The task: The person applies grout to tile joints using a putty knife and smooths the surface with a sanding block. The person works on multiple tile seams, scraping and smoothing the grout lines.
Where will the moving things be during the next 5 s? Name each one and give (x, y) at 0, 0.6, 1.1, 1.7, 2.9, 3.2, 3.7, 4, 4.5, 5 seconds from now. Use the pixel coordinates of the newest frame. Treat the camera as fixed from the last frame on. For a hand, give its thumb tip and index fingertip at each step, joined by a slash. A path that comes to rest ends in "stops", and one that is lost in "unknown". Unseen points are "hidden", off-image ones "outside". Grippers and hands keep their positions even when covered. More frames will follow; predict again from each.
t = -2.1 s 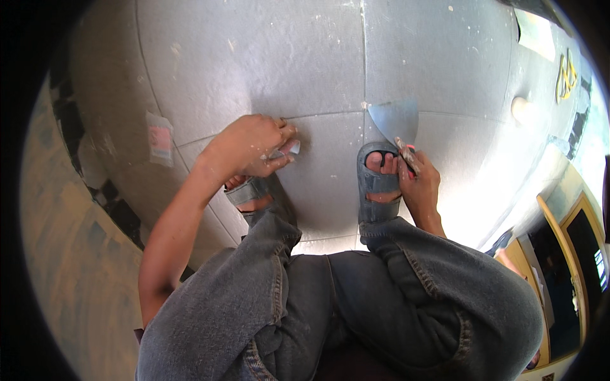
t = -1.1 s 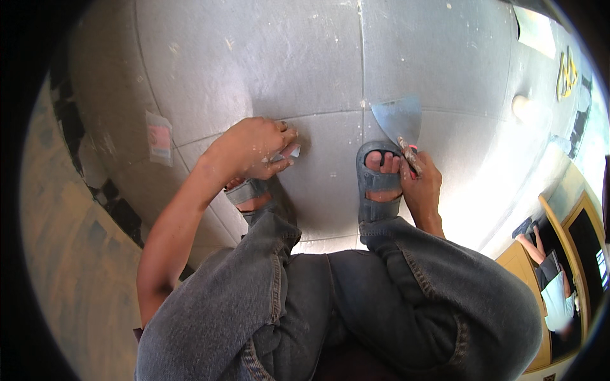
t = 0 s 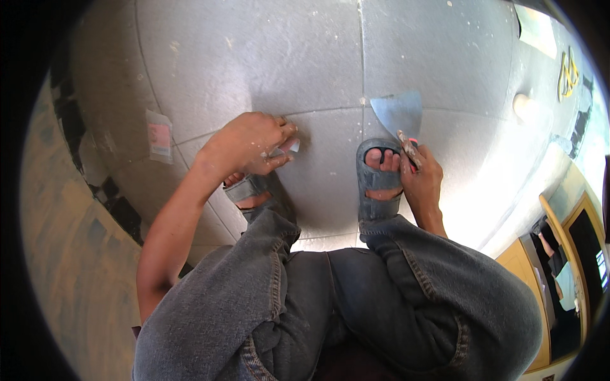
putty knife with black and red handle: (404, 128) (400, 127) (400, 122) (403, 122) (395, 131) stops
right hand: (401, 155)/(400, 134) (402, 158)/(399, 139) (401, 158)/(397, 133) (407, 153)/(418, 129) (397, 161)/(403, 137) (397, 161)/(401, 140) (393, 164)/(396, 143) (392, 162)/(396, 140) stops

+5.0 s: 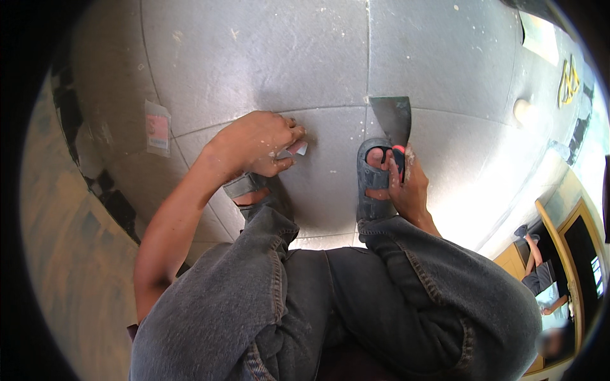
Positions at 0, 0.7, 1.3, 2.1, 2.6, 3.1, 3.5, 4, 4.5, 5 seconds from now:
putty knife with black and red handle: (396, 131) (393, 132) (393, 133) (396, 135) (394, 134) (398, 136) (404, 132) (409, 120) (413, 103) (413, 104)
right hand: (390, 160)/(396, 142) (390, 161)/(397, 141) (389, 163)/(395, 141) (392, 160)/(398, 139) (389, 163)/(398, 140) (397, 162)/(404, 140) (409, 159)/(413, 138) (426, 144)/(421, 122) (436, 127)/(423, 102) (439, 122)/(423, 101)

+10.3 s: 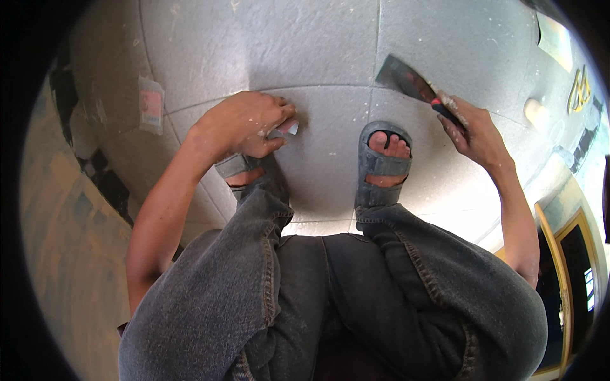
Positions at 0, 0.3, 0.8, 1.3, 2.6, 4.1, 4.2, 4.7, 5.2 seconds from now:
putty knife with black and red handle: (421, 90) (420, 101) (418, 117) (416, 117) (421, 121) (411, 119) (409, 113) stops
left hand: (275, 138)/(279, 120) (275, 138)/(281, 118) (274, 139)/(284, 115) (275, 141)/(284, 118) (278, 139)/(286, 119) (287, 130)/(288, 117) (289, 128)/(288, 117) (288, 123)/(288, 111) (271, 121)/(285, 113)
right hand: (443, 118)/(437, 98) (440, 130)/(433, 104) (432, 144)/(432, 122) (424, 145)/(430, 129) (427, 146)/(432, 132) (419, 141)/(425, 127) (417, 143)/(424, 133) (416, 141)/(424, 129) (414, 140)/(423, 125)

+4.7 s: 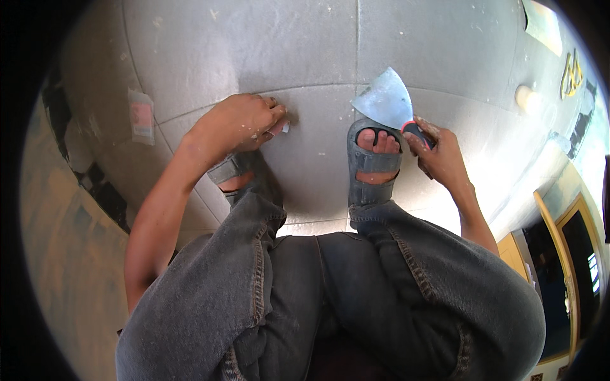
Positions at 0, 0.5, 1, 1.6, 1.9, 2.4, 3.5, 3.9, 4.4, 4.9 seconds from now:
putty knife with black and red handle: (396, 111) (393, 109) (385, 116) (375, 119) (376, 116) (376, 122) (391, 113) (406, 102) (394, 108) (404, 98)
small flat gray sanding block: (281, 126) (280, 122) (276, 32) (390, 21) outside outside outside outside hidden hidden
left hand: (275, 125)/(275, 114) (258, 124)/(271, 116) (281, 35)/(290, 12) (375, 52)/(398, 19) (408, 8)/outside outside outside outside outside outside
right hand: (405, 134)/(413, 122) (403, 133)/(411, 118) (396, 137)/(400, 124) (384, 144)/(386, 130) (386, 142)/(385, 130) (385, 145)/(385, 127) (401, 137)/(402, 122) (422, 126)/(420, 111) (416, 128)/(426, 123) (424, 118)/(432, 117)

